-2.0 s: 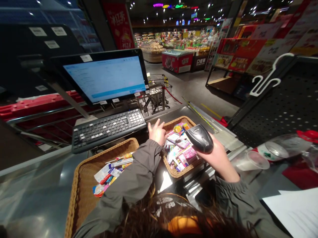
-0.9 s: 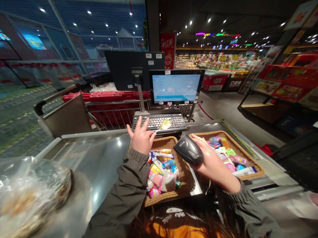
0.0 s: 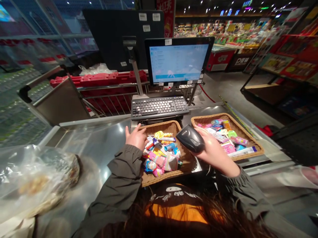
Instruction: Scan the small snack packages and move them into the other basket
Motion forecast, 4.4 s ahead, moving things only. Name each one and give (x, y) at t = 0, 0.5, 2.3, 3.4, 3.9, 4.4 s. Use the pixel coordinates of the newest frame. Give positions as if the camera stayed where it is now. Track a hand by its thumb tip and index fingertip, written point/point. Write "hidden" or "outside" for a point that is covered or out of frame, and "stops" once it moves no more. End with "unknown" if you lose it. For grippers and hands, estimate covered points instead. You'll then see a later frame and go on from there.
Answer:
black barcode scanner: (191, 139) (194, 140) (259, 128) (255, 126) (256, 127) (242, 124)
yellow lollipop: (159, 135) (158, 143) hidden hidden hidden hidden
pink and yellow carded candy pack: hidden hidden hidden hidden (207, 134) (212, 103)
left hand: (148, 140)/(147, 142) (158, 146)/(157, 148) (220, 135)/(221, 137) (210, 134)/(204, 132) (204, 126)/(205, 127) (200, 103)/(198, 107)
right hand: (191, 148)/(187, 135) (195, 148)/(190, 137) (251, 133)/(255, 123) (247, 131)/(252, 120) (248, 132)/(252, 121) (236, 131)/(241, 114)

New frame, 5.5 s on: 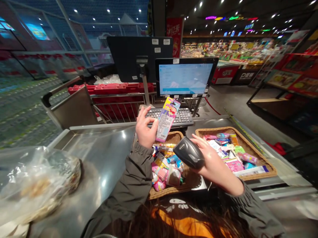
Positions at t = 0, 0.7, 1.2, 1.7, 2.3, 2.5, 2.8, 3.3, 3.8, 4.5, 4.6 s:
black barcode scanner: (189, 153) (199, 155) (222, 159) (275, 154) (271, 150) (272, 151) (268, 148) (248, 140) (206, 138) (186, 144) (186, 143)
pink and yellow carded candy pack: (167, 119) (172, 147) (169, 160) (164, 159) stops
white stick packet with purple end: hidden hidden hidden hidden hidden (224, 149) (228, 131) (208, 118) (180, 117) (165, 121) (165, 121)
left hand: (155, 120)/(157, 124) (164, 141)/(165, 145) (165, 153)/(165, 154) (216, 161)/(213, 153) (217, 154)/(217, 155) (218, 148)/(219, 149) (218, 129)/(215, 132) (195, 119)/(192, 124) (165, 120)/(164, 124) (151, 124)/(150, 129) (151, 124)/(150, 130)
right hand: (191, 162)/(184, 149) (200, 164)/(195, 153) (221, 168)/(217, 153) (265, 160)/(272, 147) (263, 156)/(268, 142) (264, 156)/(270, 142) (261, 153)/(266, 140) (243, 146)/(247, 128) (204, 147)/(201, 132) (188, 152)/(182, 142) (187, 153)/(182, 142)

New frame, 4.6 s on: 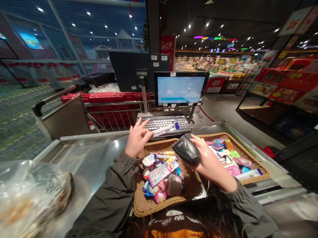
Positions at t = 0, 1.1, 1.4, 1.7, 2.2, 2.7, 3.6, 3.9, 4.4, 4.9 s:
black barcode scanner: (187, 150) (198, 152) (224, 147) (249, 146) (263, 148) (261, 148) (209, 141) (196, 144) (193, 148) (193, 149)
white stick packet with purple end: (165, 129) (159, 163) hidden hidden hidden hidden hidden hidden hidden hidden
flat pink candy packet: hidden hidden hidden (236, 164) (236, 164) (230, 154) (178, 127) (167, 131) (162, 135) (166, 143)
left hand: (152, 133)/(151, 138) (154, 161)/(150, 164) (174, 156)/(170, 155) (204, 158)/(201, 154) (222, 168)/(221, 169) (221, 151)/(222, 155) (165, 132)/(165, 136) (153, 137)/(154, 141) (149, 140)/(149, 144) (154, 147)/(154, 152)
right hand: (188, 159)/(182, 149) (199, 160)/(195, 151) (222, 155)/(219, 141) (244, 154)/(246, 140) (256, 154)/(259, 142) (254, 154)/(259, 141) (210, 151)/(204, 137) (196, 155)/(190, 141) (194, 159)/(188, 141) (194, 159)/(189, 147)

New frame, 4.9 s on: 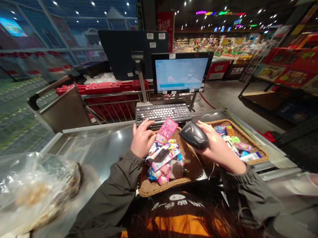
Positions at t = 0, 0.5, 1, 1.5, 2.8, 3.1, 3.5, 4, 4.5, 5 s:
black barcode scanner: (194, 136) (200, 137) (222, 135) (265, 134) (267, 136) (249, 132) (212, 133) (191, 136) (191, 142) (195, 146)
flat pink candy packet: (166, 131) (175, 149) (177, 171) hidden hidden (176, 171) stops
yellow, white and blue snack packet: hidden hidden hidden hidden (231, 127) (214, 113) (179, 111) (165, 115) (165, 119) (165, 130)
left hand: (154, 135)/(155, 139) (166, 148)/(166, 152) (173, 159)/(174, 161) (216, 151)/(213, 148) (222, 134)/(219, 128) (205, 123)/(203, 118) (173, 123)/(171, 118) (159, 127)/(158, 121) (159, 130)/(158, 125) (162, 140)/(160, 134)
right hand: (195, 145)/(190, 134) (201, 146)/(196, 138) (221, 143)/(219, 128) (256, 141)/(263, 126) (260, 144)/(265, 129) (245, 139)/(248, 121) (212, 142)/(207, 129) (193, 146)/(186, 133) (194, 152)/(187, 139) (199, 157)/(192, 144)

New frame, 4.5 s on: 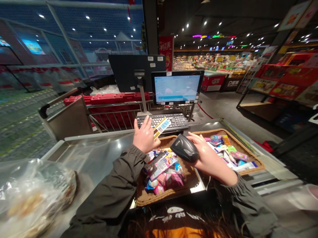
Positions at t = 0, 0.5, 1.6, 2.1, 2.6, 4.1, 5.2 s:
black barcode scanner: (185, 148) (189, 153) (223, 156) (249, 149) (251, 146) (190, 139) (187, 145)
yellow, white and blue snack packet: (162, 127) (163, 138) hidden (167, 153) (167, 153) hidden hidden
white stick packet with purple end: hidden hidden hidden hidden (215, 147) (164, 120) (163, 126)
left hand: (156, 138)/(156, 133) (159, 147)/(158, 142) (191, 153)/(189, 148) (212, 152)/(211, 152) (213, 153)/(213, 153) (158, 127)/(157, 130) (157, 132)/(157, 135)
right hand: (188, 158)/(181, 145) (193, 163)/(187, 151) (221, 164)/(218, 150) (245, 155)/(247, 141) (248, 152)/(248, 141) (192, 149)/(185, 136) (189, 155)/(182, 142)

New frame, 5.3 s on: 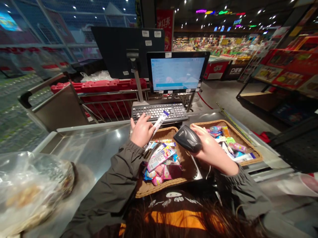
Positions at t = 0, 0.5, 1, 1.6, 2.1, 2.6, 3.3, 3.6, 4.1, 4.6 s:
black barcode scanner: (188, 139) (191, 139) (191, 142) (245, 137) (257, 139) (257, 138) (216, 134) (195, 141) (189, 144) (188, 147)
white stick packet with purple end: (160, 121) (157, 145) hidden hidden hidden hidden hidden hidden hidden hidden
teal striped candy packet: hidden hidden hidden (210, 145) (215, 141) (221, 137) (183, 115) (169, 117) (162, 119) (161, 123)
left hand: (154, 127)/(154, 131) (153, 145)/(152, 147) (154, 147)/(154, 149) (206, 148)/(205, 144) (215, 153)/(215, 152) (212, 136)/(215, 134) (171, 120)/(170, 114) (159, 123)/(158, 117) (153, 126)/(151, 119) (153, 131)/(151, 125)
right hand: (190, 149)/(184, 137) (192, 149)/(188, 138) (193, 150)/(189, 140) (239, 145)/(242, 132) (250, 145)/(254, 132) (250, 144)/(255, 131) (212, 142)/(209, 125) (196, 148)/(189, 134) (190, 152)/(182, 137) (191, 156)/(183, 143)

